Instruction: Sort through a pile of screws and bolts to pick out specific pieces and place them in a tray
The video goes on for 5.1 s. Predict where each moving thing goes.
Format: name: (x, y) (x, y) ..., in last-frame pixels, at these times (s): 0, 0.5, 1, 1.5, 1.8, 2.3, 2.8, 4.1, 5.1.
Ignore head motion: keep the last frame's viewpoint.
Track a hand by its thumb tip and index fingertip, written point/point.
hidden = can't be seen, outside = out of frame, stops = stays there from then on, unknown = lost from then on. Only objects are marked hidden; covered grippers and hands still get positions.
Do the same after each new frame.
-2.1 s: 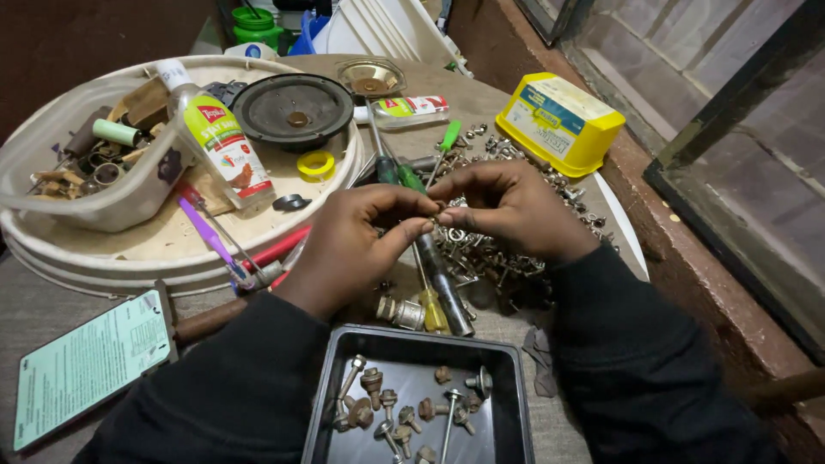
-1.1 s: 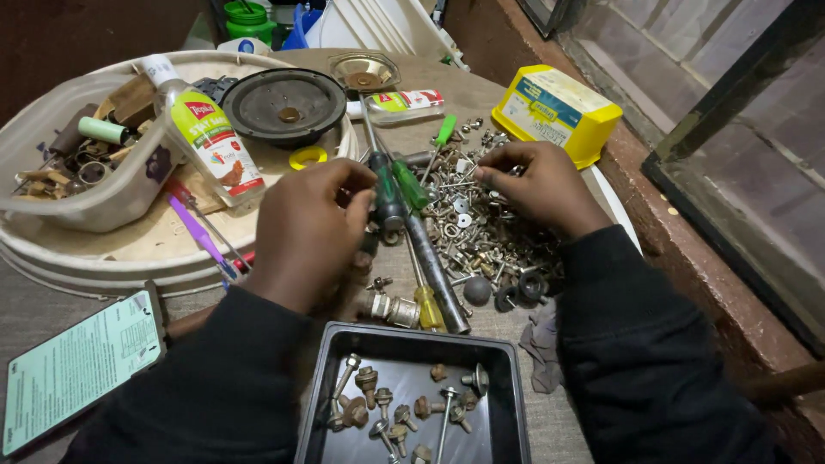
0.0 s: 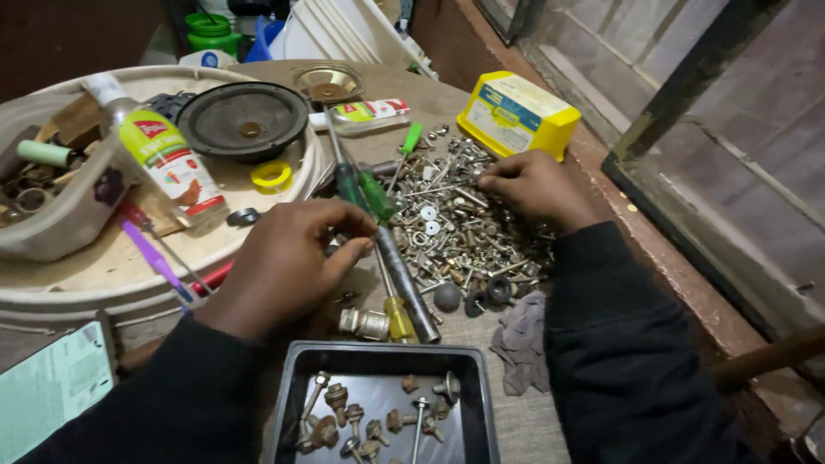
left hand: (367, 244)/(372, 233) (366, 247)/(374, 232) (370, 248)/(376, 235) (372, 247)/(378, 234) (372, 248)/(379, 234) (372, 244)/(378, 232) (377, 252)/(383, 238) (377, 253)/(385, 241) (378, 235)/(387, 203)
right hand: (482, 182)/(482, 176) (505, 158)/(507, 155) (496, 188)/(489, 178) (485, 186)/(498, 204) (454, 200)/(454, 207) (491, 204)/(499, 201) (483, 171)/(480, 174) (505, 188)/(515, 201) (483, 247)/(476, 216)

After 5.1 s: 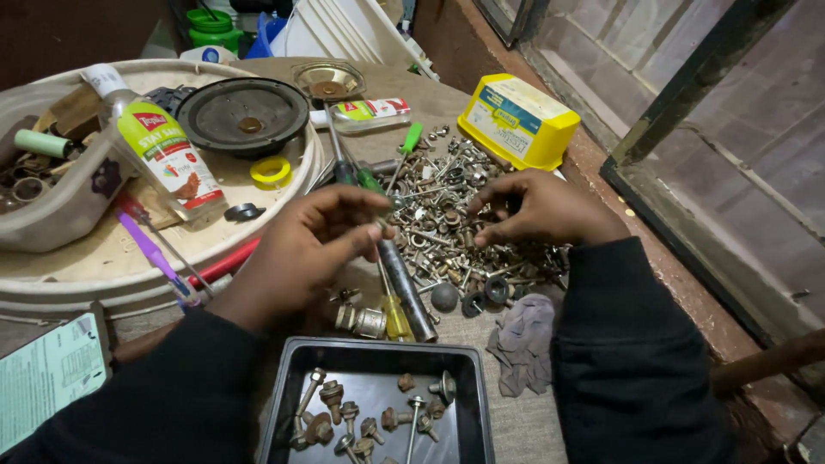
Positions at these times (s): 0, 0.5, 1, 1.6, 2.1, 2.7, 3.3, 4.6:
small silver bolt: (383, 226) (381, 220) (379, 214) (379, 216) (370, 218) (364, 206) stops
left hand: (380, 234)/(390, 202) (364, 197)/(370, 220) (376, 227)/(377, 237) (374, 224)/(365, 247) (374, 223)/(359, 244) (363, 213)/(356, 230) (364, 216)/(351, 235) (360, 209)/(358, 235)
right hand: (484, 249)/(477, 218) (447, 209)/(436, 193) (387, 206)/(374, 197) (432, 199)/(424, 179) (414, 188)/(386, 173) (385, 196)/(378, 177) (386, 212)/(376, 172) (378, 208)/(378, 182)

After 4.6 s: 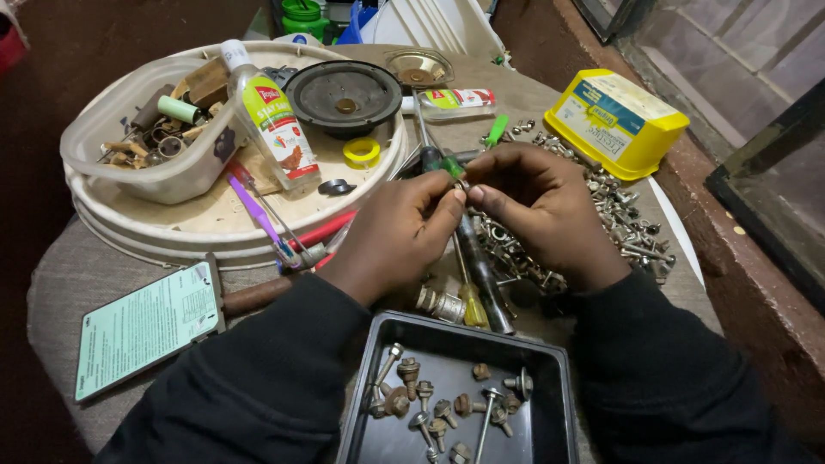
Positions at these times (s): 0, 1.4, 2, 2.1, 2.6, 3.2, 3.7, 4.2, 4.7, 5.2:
small silver bolt: (460, 187) (465, 170) (459, 144) (457, 140) (450, 189) (453, 186) (461, 191) (458, 193) (447, 178) (442, 181)
left hand: (458, 190)/(450, 216) (462, 176)/(442, 204) (447, 106)/(437, 151) (446, 144)/(431, 188) (443, 199)/(430, 224) (439, 193)/(435, 223) (449, 200)/(442, 228) (446, 198)/(439, 229) (433, 189)/(433, 221) (430, 193)/(425, 225)
right hand: (471, 192)/(473, 167) (583, 226)/(580, 218) (589, 147)/(584, 138) (586, 161)/(588, 147) (580, 185)/(580, 182) (584, 204)/(592, 206) (604, 169)/(610, 165) (626, 161)/(624, 152) (634, 193)/(636, 202) (606, 196)/(603, 191)

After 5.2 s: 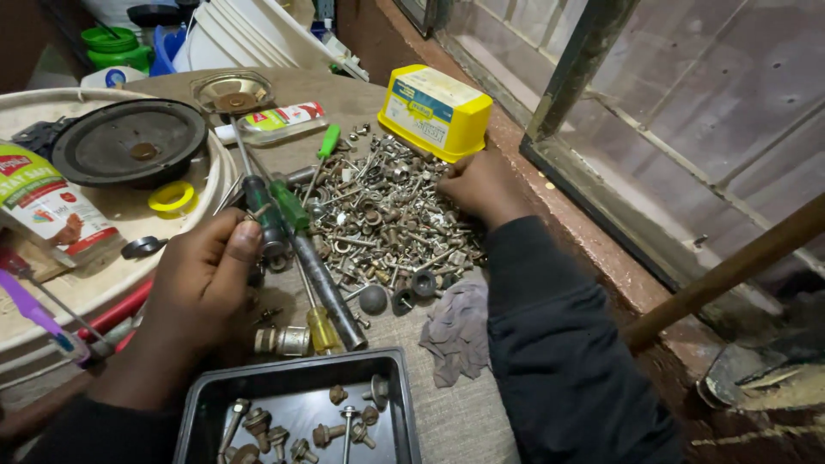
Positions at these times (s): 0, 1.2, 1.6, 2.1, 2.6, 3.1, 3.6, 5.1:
small silver bolt: (259, 211) (263, 214) (265, 214) (265, 215) (266, 216) (273, 216) (282, 232) (281, 233)
left hand: (247, 228)/(255, 260) (252, 226)/(262, 256) (255, 225)/(262, 256) (255, 226)/(265, 255) (256, 226)/(267, 258) (264, 227)/(269, 260) (269, 233)/(265, 272) (268, 237)/(263, 272)
right hand: (444, 181)/(443, 176) (425, 185)/(419, 177) (435, 167)/(430, 157) (431, 197)/(419, 180) (429, 167)/(430, 154) (434, 173)/(432, 158) (426, 190)/(391, 165) (389, 202)/(368, 147)

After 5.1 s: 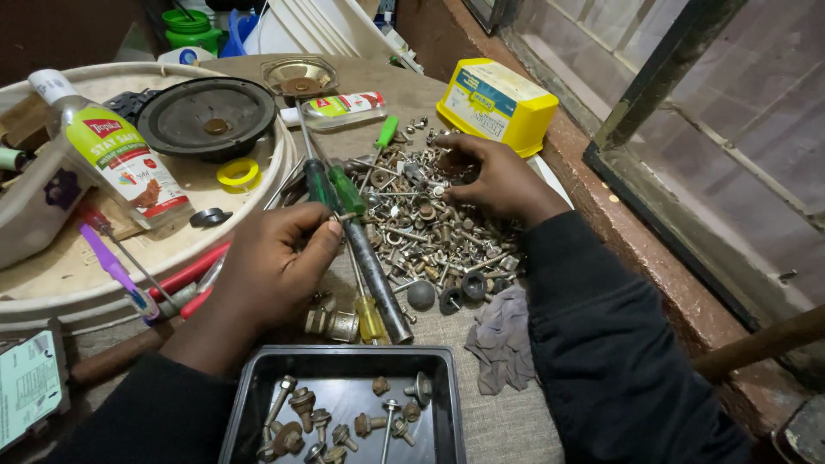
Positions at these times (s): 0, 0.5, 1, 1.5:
left hand: (331, 220)/(322, 255) (332, 220)/(325, 255) (331, 222)/(322, 257) (337, 228)/(305, 259)
right hand: (443, 199)/(429, 141) (456, 196)/(437, 141) (448, 173)/(452, 166) (467, 170)/(441, 157)

